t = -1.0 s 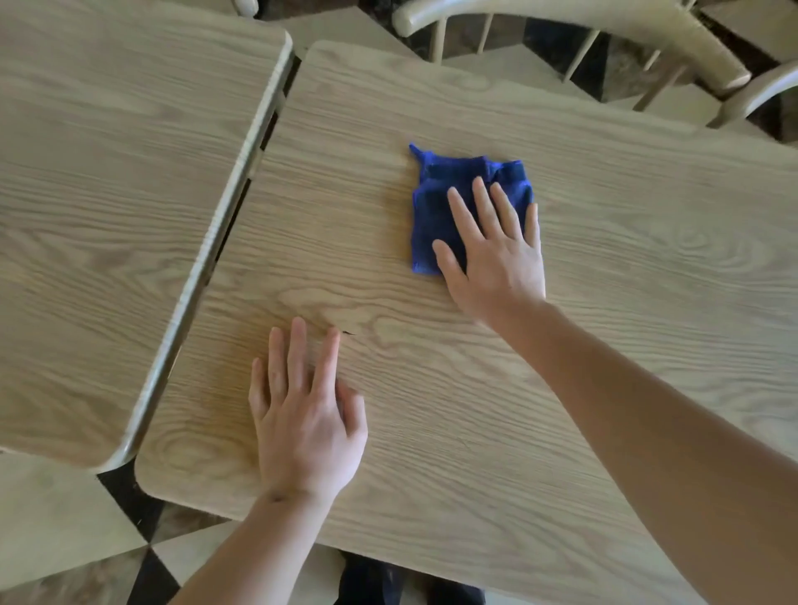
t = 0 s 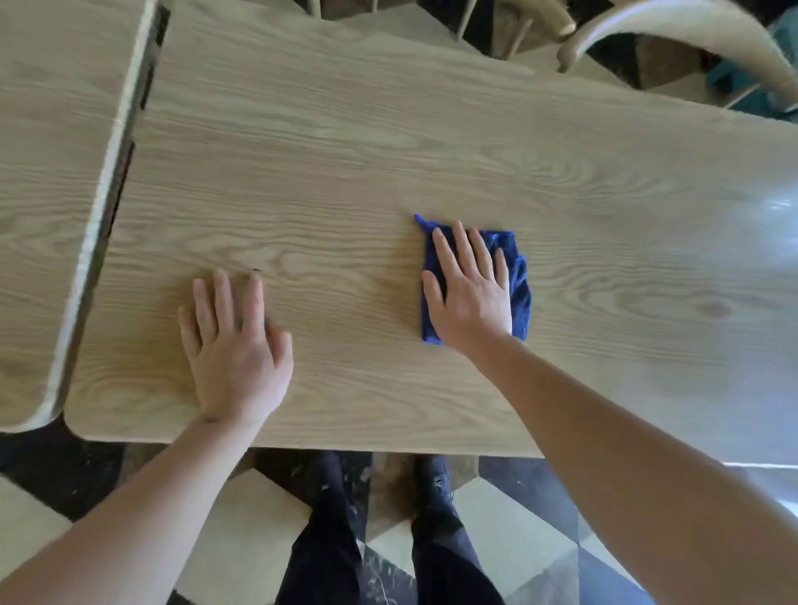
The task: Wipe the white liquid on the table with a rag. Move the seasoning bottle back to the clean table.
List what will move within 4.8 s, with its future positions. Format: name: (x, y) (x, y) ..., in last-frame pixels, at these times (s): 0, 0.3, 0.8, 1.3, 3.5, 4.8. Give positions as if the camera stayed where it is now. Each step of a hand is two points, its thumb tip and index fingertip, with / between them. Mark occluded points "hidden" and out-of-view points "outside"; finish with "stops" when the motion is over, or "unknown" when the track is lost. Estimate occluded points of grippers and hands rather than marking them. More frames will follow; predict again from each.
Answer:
blue rag: (474, 282) (681, 402) outside outside hidden hidden
left hand: (273, 333)/(251, 285) (419, 413)/(408, 358) (706, 466)/(677, 415) outside/(764, 400) outside outside
right hand: (432, 274)/(445, 236) (525, 364)/(538, 321) (737, 412)/(734, 368) outside outside/(540, 583) (92, 497)/(116, 492)

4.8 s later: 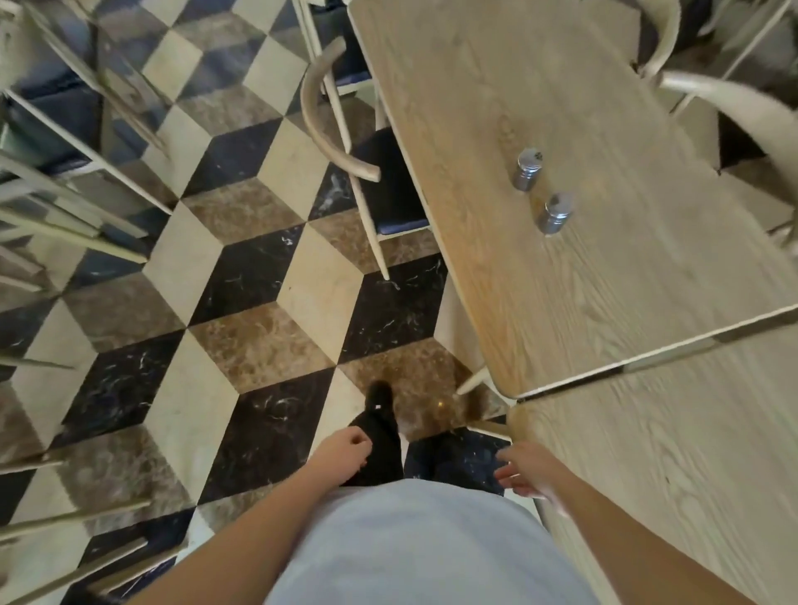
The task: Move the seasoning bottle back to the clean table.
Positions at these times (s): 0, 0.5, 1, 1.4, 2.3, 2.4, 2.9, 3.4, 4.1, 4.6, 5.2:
metal seasoning shaker with round holes: (526, 168) (526, 168) (526, 168) (526, 168) (507, 178) (514, 176) (522, 185) (473, 346) (601, 549) outside outside
metal seasoning shaker: (555, 213) (555, 213) (555, 213) (555, 213) (545, 245) (542, 252) (485, 316) (446, 459) outside outside outside
left hand: (367, 443)/(372, 451) (358, 275)/(359, 284) (429, 225)/(425, 231) (503, 179)/(499, 165) (505, 184)/(511, 169) (512, 183)/(516, 169) (525, 193)/(526, 181) (457, 361)/(475, 345) (586, 549)/(616, 550) outside outside
right hand: (500, 461)/(500, 467) (476, 389)/(484, 408) (476, 323)/(474, 328) (531, 228)/(566, 231) (533, 227)/(560, 235) (530, 233)/(554, 244) (477, 288)/(481, 311) (441, 435)/(431, 458) outside outside outside

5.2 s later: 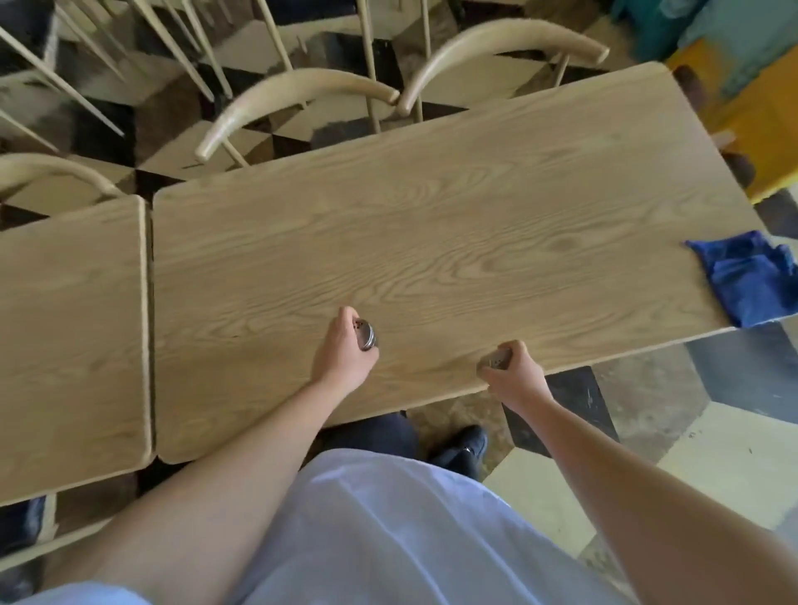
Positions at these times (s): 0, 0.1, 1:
metal seasoning shaker with round holes: (363, 334) (375, 331) (413, 258)
metal seasoning shaker: (496, 361) (494, 348) (458, 225)
left hand: (375, 347)/(359, 324) (384, 345)/(370, 325) (418, 270)/(406, 254)
right hand: (483, 369)/(496, 352) (481, 358)/(493, 343) (459, 237)/(463, 217)

